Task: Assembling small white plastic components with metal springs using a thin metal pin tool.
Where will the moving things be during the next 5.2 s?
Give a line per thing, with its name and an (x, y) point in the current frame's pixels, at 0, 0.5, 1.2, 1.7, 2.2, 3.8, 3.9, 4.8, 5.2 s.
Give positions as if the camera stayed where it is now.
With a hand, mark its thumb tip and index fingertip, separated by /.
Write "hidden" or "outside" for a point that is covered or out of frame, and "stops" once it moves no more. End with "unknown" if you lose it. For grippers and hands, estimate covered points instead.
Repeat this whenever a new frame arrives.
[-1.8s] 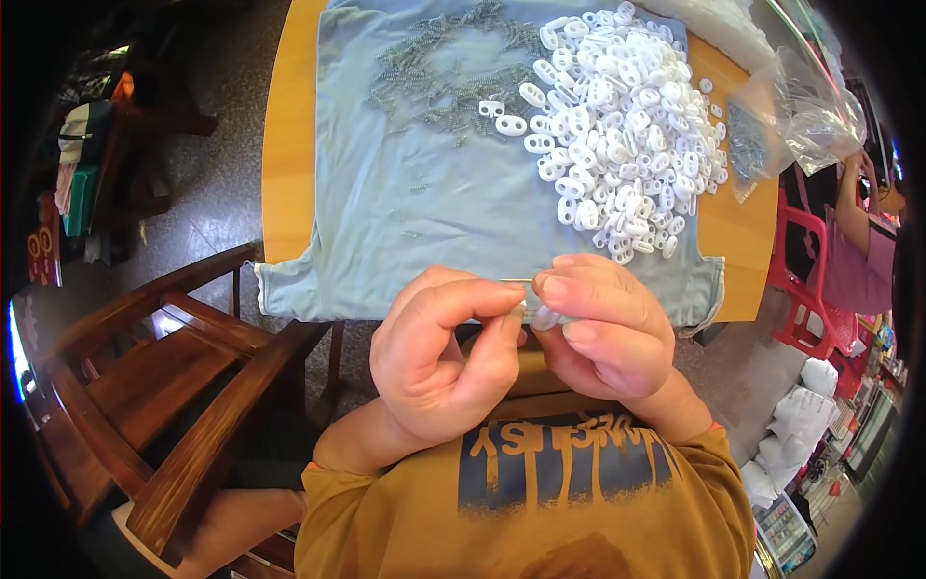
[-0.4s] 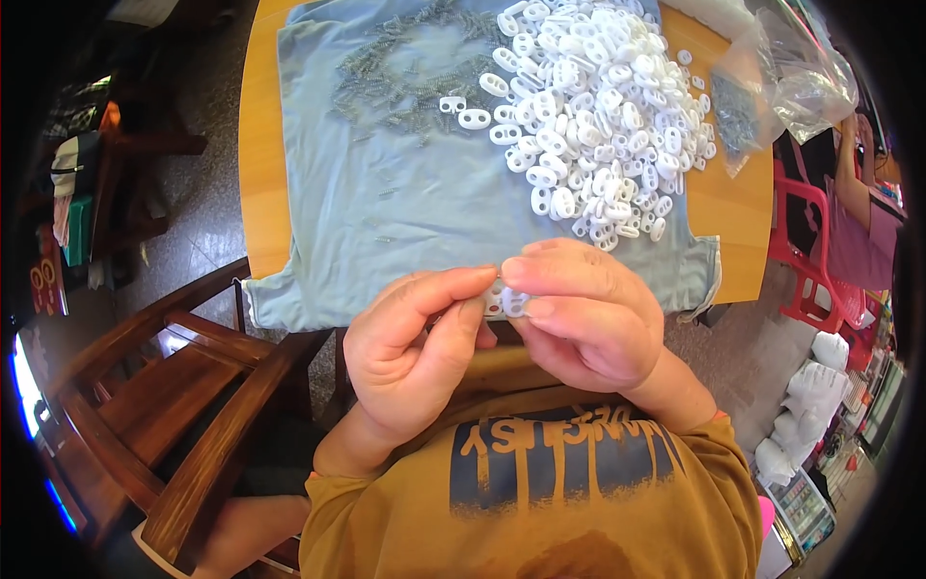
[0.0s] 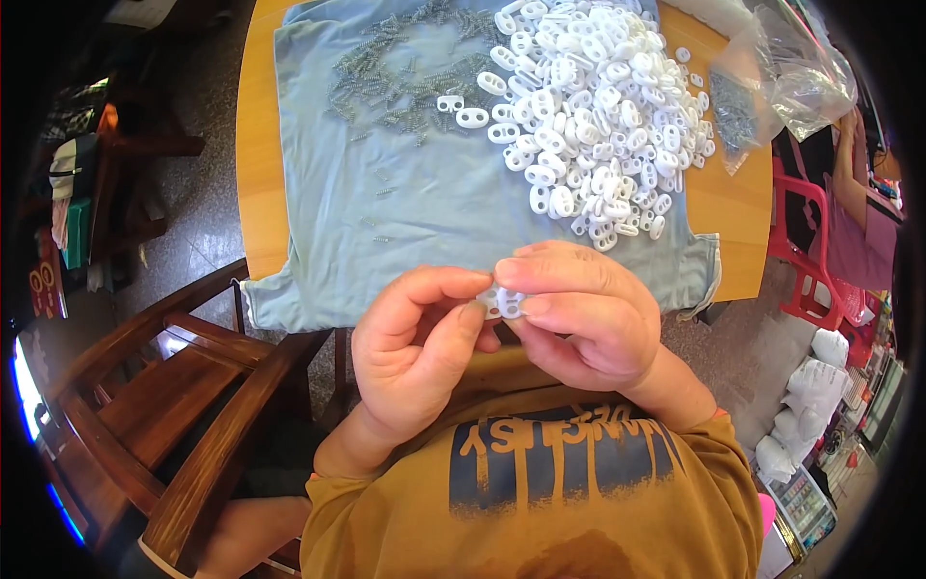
thin metal pin tool: hidden hidden hidden (483, 281) (491, 273) hidden hidden (520, 276) (518, 274)
white plastic cord lock assembly: (502, 303) (504, 295) (519, 295) (513, 291) (513, 286) (540, 307) (539, 307) (554, 326) (555, 325)
left hand: (469, 314)/(476, 276) (487, 325)/(479, 284) (502, 316)/(479, 293) (503, 313)/(473, 300) (504, 305)/(476, 300) (535, 354)/(513, 265) (535, 352)/(514, 265) (542, 353)/(538, 279) (541, 354)/(533, 279)
right hand: (518, 308)/(532, 300) (526, 307)/(523, 285) (525, 314)/(517, 279) (525, 311)/(519, 279) (532, 298)/(536, 276) (545, 344)/(551, 297) (544, 345)/(549, 297) (578, 357)/(562, 312) (569, 353)/(565, 307)

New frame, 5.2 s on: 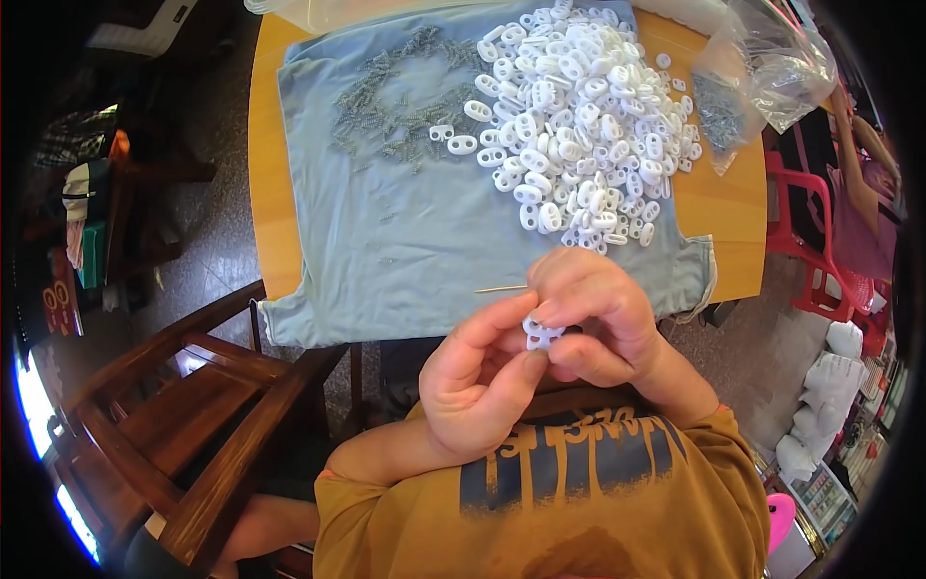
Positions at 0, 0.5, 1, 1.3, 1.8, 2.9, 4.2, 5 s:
white plastic cord lock assembly: (541, 333) (546, 339) (545, 339) (541, 336) (537, 331) (531, 334) (476, 208) hidden
left hand: (533, 361)/(520, 292) (539, 369)/(524, 297) (535, 366)/(530, 300) (533, 360)/(531, 301) (529, 354)/(528, 298) (538, 349)/(523, 302) (468, 228)/(466, 196) outside
right hand: (554, 358)/(547, 316) (557, 390)/(548, 326) (542, 370)/(549, 327) (541, 363)/(547, 326) (540, 352)/(543, 322) (539, 346)/(533, 318) (525, 298)/(534, 273) (520, 275)/(518, 268)

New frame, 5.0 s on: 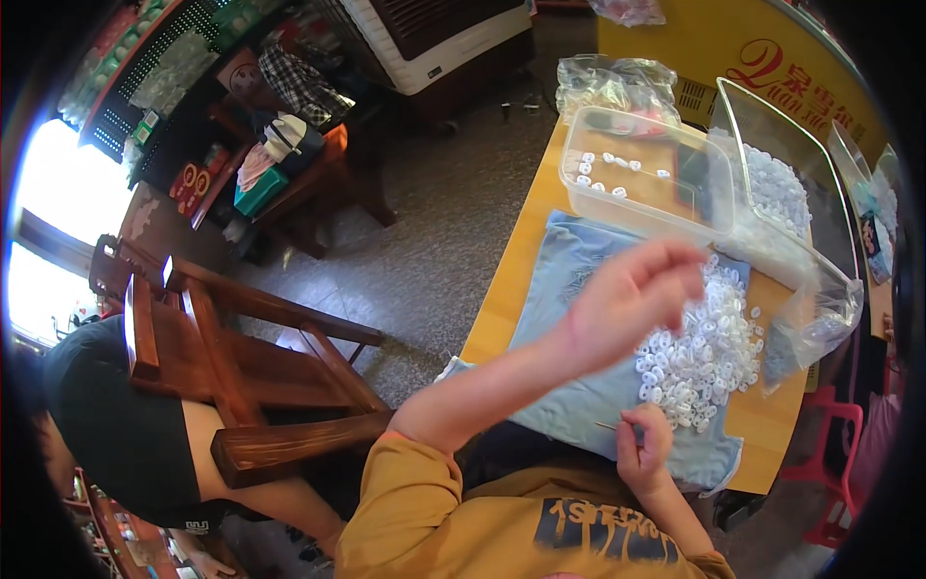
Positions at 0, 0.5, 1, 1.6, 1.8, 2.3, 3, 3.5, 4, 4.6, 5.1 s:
left hand: (689, 276)/(698, 251) (672, 573)/(794, 575) (703, 543)/outside outside outside outside outside outside outside outside outside
right hand: (625, 424)/(628, 417) (623, 429)/(627, 426) (608, 428)/(617, 422) (594, 429)/(602, 426) (596, 433)/(606, 429) (580, 438)/(595, 435) (561, 402)/(566, 400) (574, 406)/(580, 407) (562, 402)/(570, 399) (566, 397)/(578, 395) (586, 415)/(595, 416)

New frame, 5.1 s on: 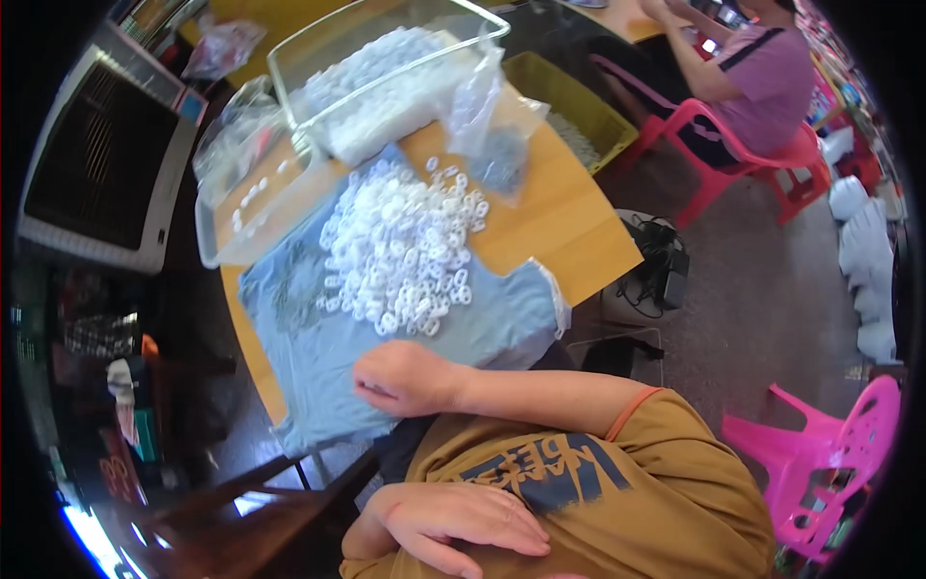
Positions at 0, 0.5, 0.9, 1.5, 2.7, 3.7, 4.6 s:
small white plastic insert: hidden hidden hidden hidden hidden (400, 352) (370, 385)
left hand: outside/(531, 553) (391, 404)/(439, 392) (421, 313)/(431, 303) (460, 368)/(465, 358) (408, 348)/(401, 325) (389, 349)/(400, 343) (365, 383)/(372, 370)
right hand: (362, 394)/(370, 387) (414, 357)/(403, 353) (452, 277)/(462, 247) (437, 282)/(441, 263) (496, 298)/(487, 264) (490, 303)/(483, 281) (378, 377)/(360, 369)

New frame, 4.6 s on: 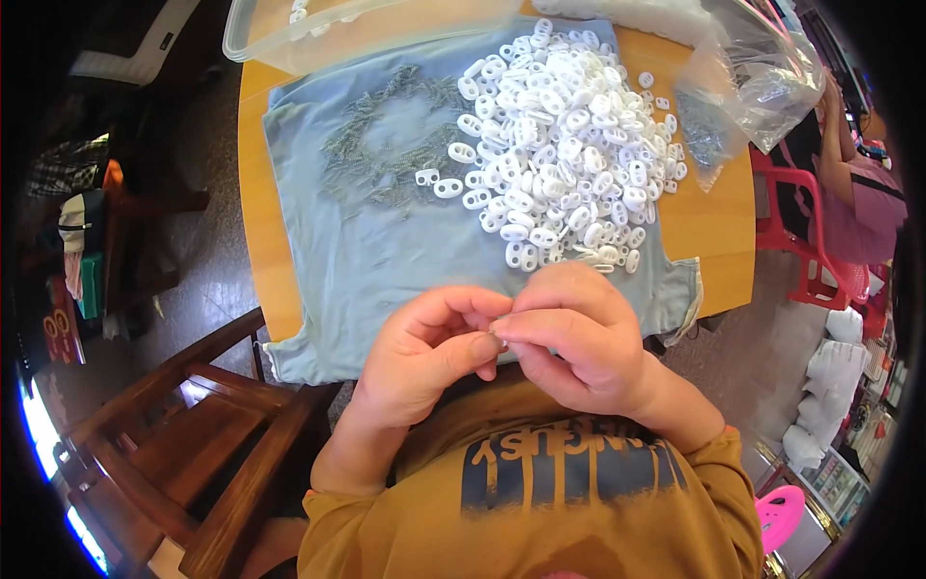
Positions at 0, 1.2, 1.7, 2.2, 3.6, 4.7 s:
small white plastic insert: (501, 343) (348, 320) (395, 328) hidden (424, 332) (428, 329)
left hand: (486, 334)/(497, 313) (330, 324)/(340, 283) (377, 333)/(378, 313) (418, 336)/(413, 316) (407, 341)/(419, 316) (412, 335)/(420, 310)
right hand: (516, 333)/(511, 325) (377, 270)/(374, 260) (413, 323)/(405, 257) (429, 323)/(424, 270) (451, 343)/(461, 299) (450, 344)/(455, 305)

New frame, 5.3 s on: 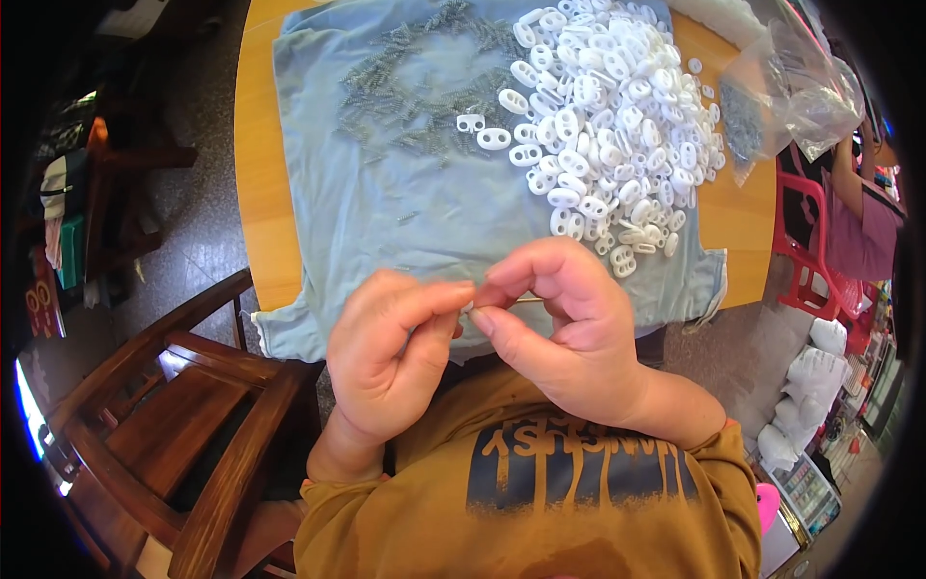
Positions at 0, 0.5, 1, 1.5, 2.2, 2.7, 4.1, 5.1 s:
small white plastic insert: (467, 307) (468, 309) (441, 283) (421, 271) (421, 271) hidden (544, 303) (542, 296)
small metal spring: (472, 308) (472, 308) (447, 288) (426, 280) (424, 278) hidden (558, 309) (557, 300)
white oval plastic shell: hidden hidden (578, 227) (578, 227) hidden hidden (571, 303) (598, 296)
left hand: (443, 309)/(455, 287) (452, 310)/(464, 283) (427, 288)/(437, 265) (408, 275)/(416, 245) (404, 272)/(409, 240) unknown
right hand: (487, 319)/(493, 276) (490, 320)/(499, 274) (473, 297)/(477, 268) (605, 292)/(619, 283) (581, 246)/(567, 213) (576, 259)/(581, 247) (593, 305)/(555, 278) (605, 309)/(590, 261)

